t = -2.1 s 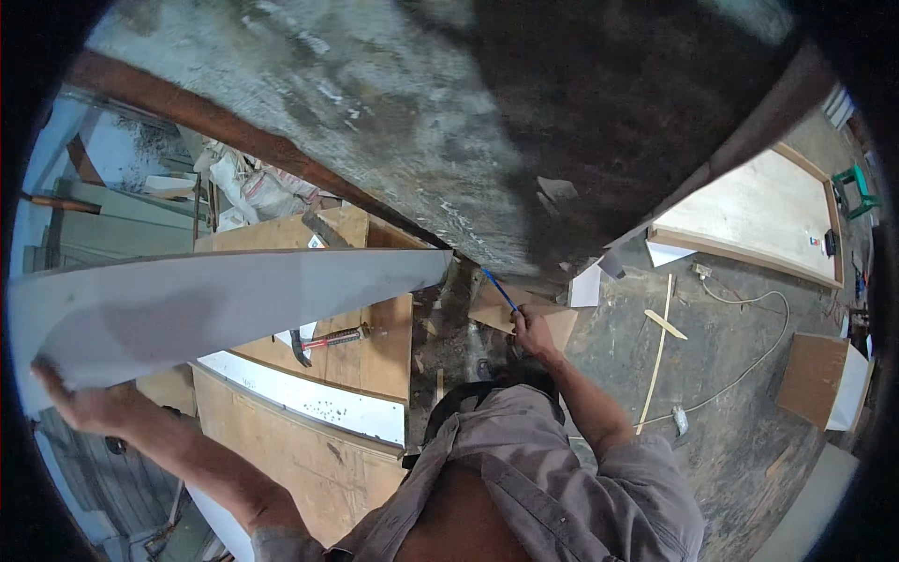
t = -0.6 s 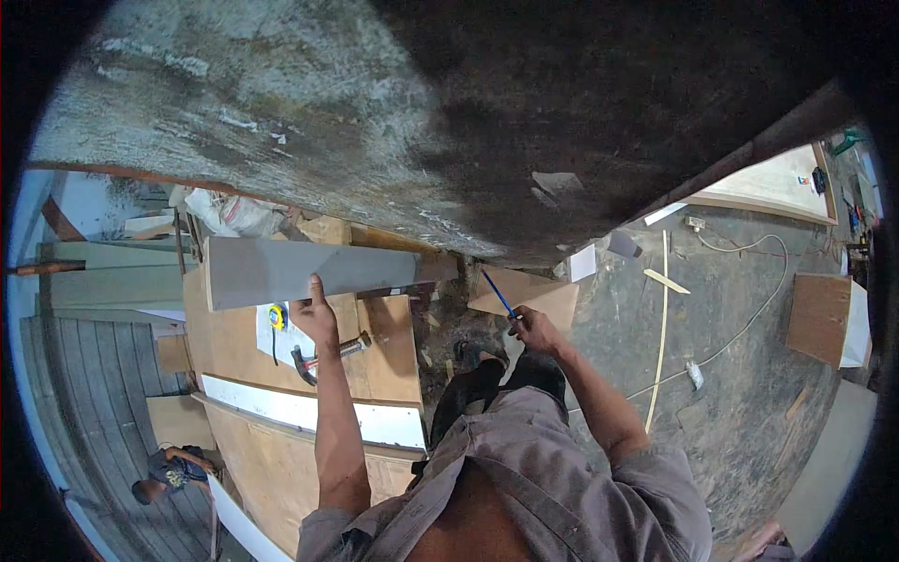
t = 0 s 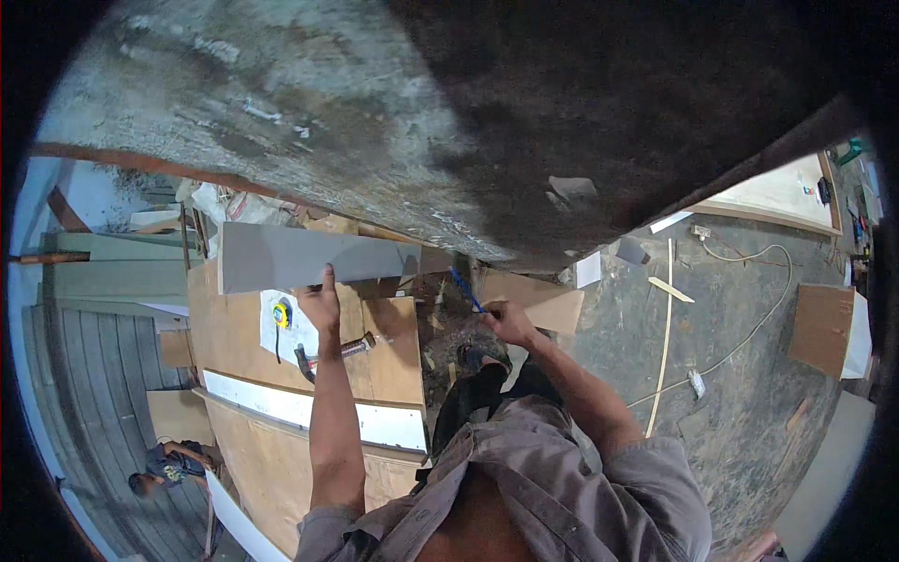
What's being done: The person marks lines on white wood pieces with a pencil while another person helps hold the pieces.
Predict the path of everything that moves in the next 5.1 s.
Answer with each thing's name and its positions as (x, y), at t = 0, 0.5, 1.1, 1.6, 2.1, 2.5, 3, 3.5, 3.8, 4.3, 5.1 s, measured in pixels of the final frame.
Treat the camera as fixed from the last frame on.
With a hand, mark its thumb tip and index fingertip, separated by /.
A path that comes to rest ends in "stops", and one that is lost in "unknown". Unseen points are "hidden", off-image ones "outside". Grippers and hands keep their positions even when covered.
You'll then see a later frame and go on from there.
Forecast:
long white wood plank: (330, 259) (333, 253) (326, 246) (338, 264) (312, 277) (318, 282) (323, 283) (319, 284) (313, 288) (308, 240) (85, 402)
blue pencil: (468, 292) (458, 277) (442, 278) (429, 253) (404, 244) (405, 246) (402, 245) (406, 252) (406, 245) (492, 293) (307, 235)
left hand: (327, 268)/(321, 263) (353, 273)/(345, 268) (356, 265)/(351, 265) (368, 272)/(364, 269) (357, 283)/(356, 282) (355, 289)/(353, 287) (348, 292)/(346, 291) (342, 293)/(343, 300) (343, 298)/(342, 300) (363, 269)/(357, 271) (147, 561)/(157, 550)
right hand: (484, 316)/(485, 314) (426, 289)/(431, 284) (422, 277)/(421, 272) (409, 246)/(408, 241) (385, 237)/(381, 239) (385, 239)/(378, 239) (382, 239)/(376, 240) (383, 246)/(376, 246) (385, 238)/(376, 239) (462, 287)/(455, 287) (269, 273)/(270, 255)

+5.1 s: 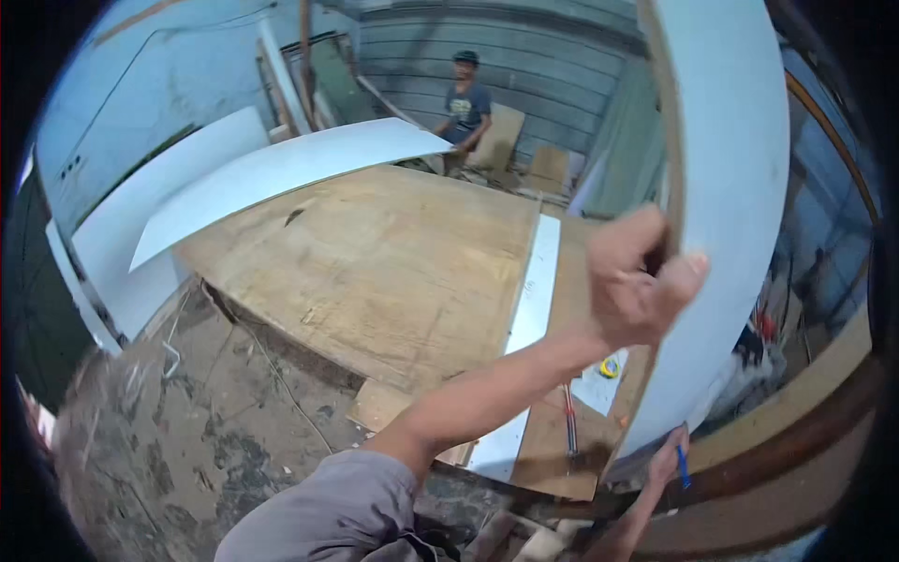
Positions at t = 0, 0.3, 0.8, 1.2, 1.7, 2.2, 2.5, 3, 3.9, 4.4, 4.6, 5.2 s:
long white wood plank: (723, 239) (296, 231) (275, 336) (273, 298) (274, 300) (276, 300) (278, 276) (280, 261) (283, 257) (288, 250) stops
blue pencil: (683, 464) (554, 388) (355, 359) (319, 309) (311, 318) (303, 313) (303, 293) (307, 276) (310, 268) (313, 260) stops
left hand: (696, 276)/(670, 277) (236, 241)/(256, 239) (236, 319)/(242, 327) (226, 339)/(234, 345) (197, 302)/(211, 300) (199, 289)/(202, 296) (227, 262)/(223, 247) (234, 255)/(231, 240) (230, 249)/(244, 231) (235, 241)/(250, 223) stops
right hand: (675, 429)/(676, 421) (524, 359)/(528, 367) (335, 350)/(351, 359) (307, 307)/(316, 297) (300, 333)/(317, 303) (290, 325)/(306, 300) (295, 305)/(302, 279) (295, 286)/(309, 266) (302, 281)/(310, 255) (306, 274)/(314, 248) stops

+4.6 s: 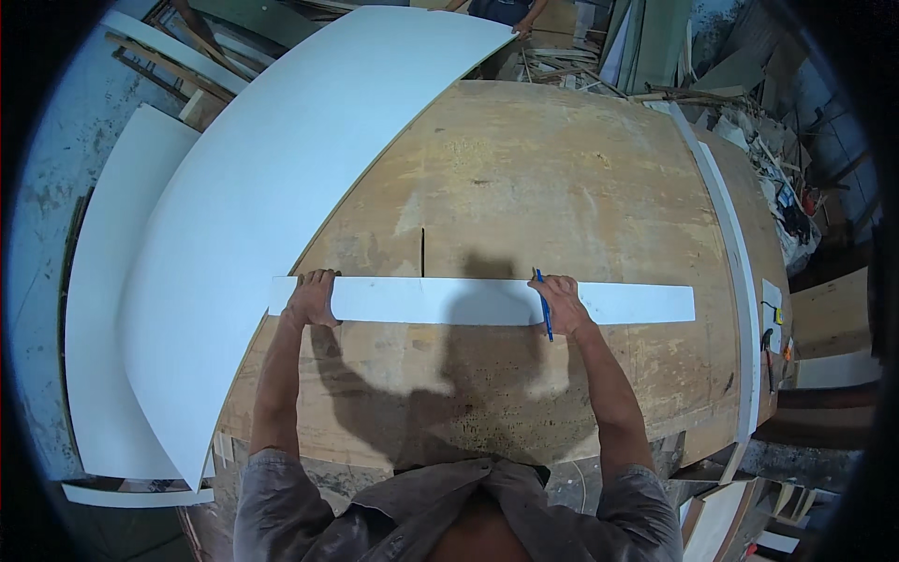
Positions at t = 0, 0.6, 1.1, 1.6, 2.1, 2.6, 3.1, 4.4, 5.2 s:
long white wood plank: (480, 301) (483, 294) (481, 314) (488, 312) (483, 308) (484, 309) (484, 303) (490, 287) (493, 272)
blue pencil: (544, 305) (547, 298) (561, 312) (555, 314) (543, 311) (545, 312) (542, 306) (539, 291) (537, 276)
left hand: (334, 324)/(334, 273) (334, 320)/(337, 268) (346, 346)/(339, 295) (350, 341)/(331, 292) (344, 340)/(318, 294) unknown
right hand: (538, 330)/(533, 284) (541, 326)/(536, 276) (553, 338)/(546, 291) (543, 342)/(542, 295) (530, 340)/(530, 292) (534, 336)/(531, 292) (532, 332)/(529, 288) (526, 317)/(525, 272) (523, 300)/(523, 255)

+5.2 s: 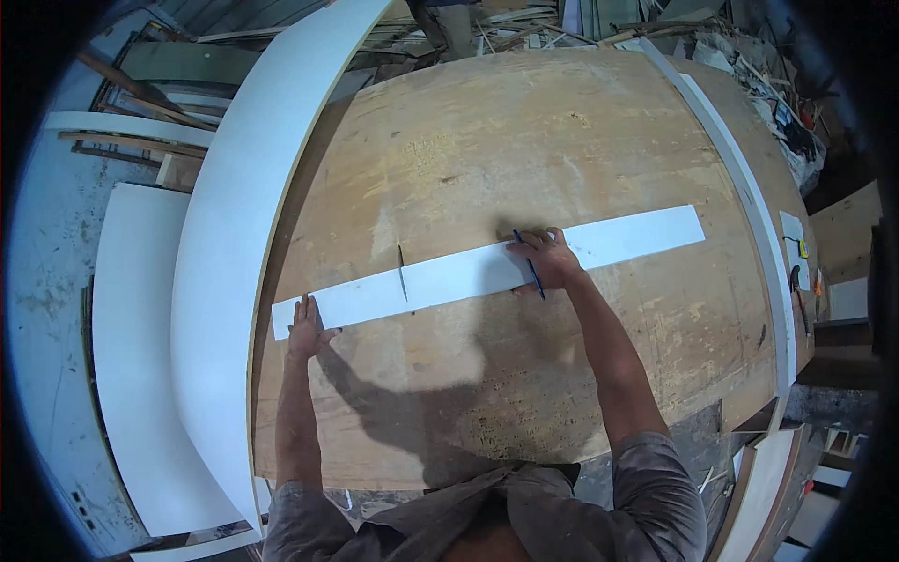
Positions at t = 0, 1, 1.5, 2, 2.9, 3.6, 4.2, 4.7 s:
long white wood plank: (485, 270) (677, 303) (678, 538) (670, 501) outside outside (643, 536) (670, 448)
blue pencil: (531, 266) (672, 296) outside outside outside outside outside (725, 471)
short white wood offcut: hidden (344, 330) (360, 396) stops
left hand: (340, 333)/(309, 295) (326, 376)/(308, 330) (379, 457)/(365, 441) (366, 450)/(371, 429) (458, 471)/(455, 462) outside (644, 536)/(647, 527) (667, 464)/(666, 450)
right hand: (521, 294)/(512, 245) (631, 311)/(664, 255) (673, 511)/(704, 498) (667, 509)/(671, 495) outside outside (630, 559)/(652, 549) (723, 466)/(728, 455)

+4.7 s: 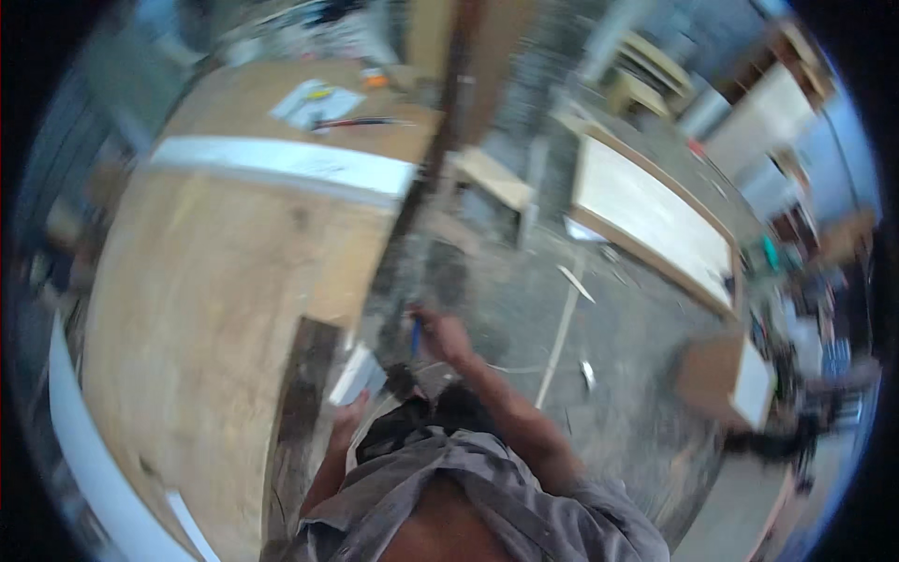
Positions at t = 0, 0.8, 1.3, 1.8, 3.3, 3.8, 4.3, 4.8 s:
long white wood plank: (360, 379) (369, 372) (401, 350) (507, 322) (647, 160) (629, 109) (593, 65) (511, 16)
blue pencil: (416, 334) (310, 202) (318, 208) (318, 208) hidden hidden hidden hidden
left hand: (371, 392)/(364, 382) (369, 375)/(366, 368) (391, 364)/(392, 359) (490, 325)/(495, 320) (522, 161)/(514, 167) (553, 153)/(549, 158) (537, 102)/(532, 107) (486, 90)/(486, 96)
right hand: (423, 327)/(416, 313) (332, 231)/(332, 222) (432, 335)/(430, 321) (535, 327)/(532, 314) (653, 164)/(654, 168) (635, 105)/(639, 109) (600, 66)/(598, 64) (520, 15)/(516, 12)

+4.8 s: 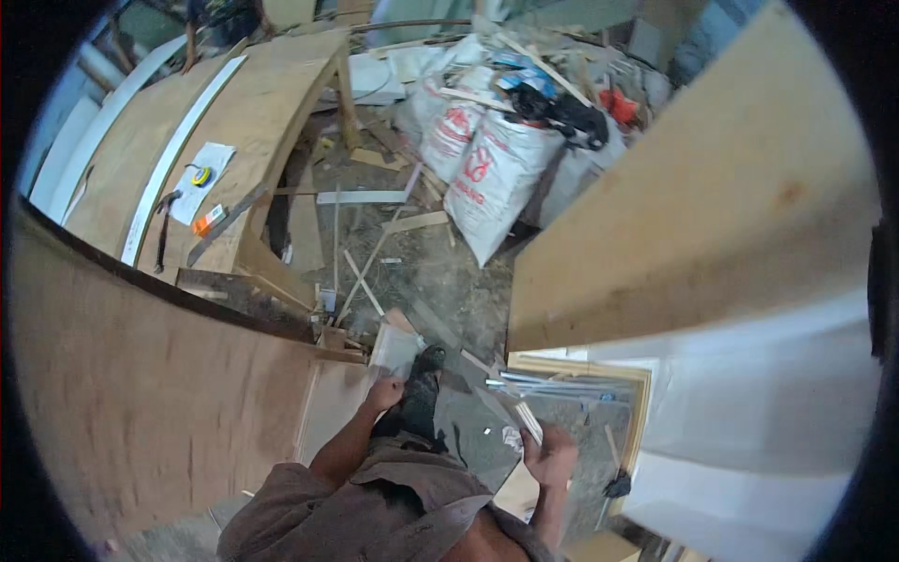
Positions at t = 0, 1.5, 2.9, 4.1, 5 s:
long white wood plank: (514, 414) (455, 87) (403, 29) (358, 51) (373, 46)
left hand: (401, 387)/(399, 389) (387, 242)/(387, 250) (331, 68)/(330, 70) (338, 46)/(337, 46) (344, 88)/(335, 96)
right hand: (525, 435)/(536, 423) (474, 84)/(476, 83) (403, 28)/(406, 29) (355, 52)/(354, 50) (374, 50)/(376, 45)

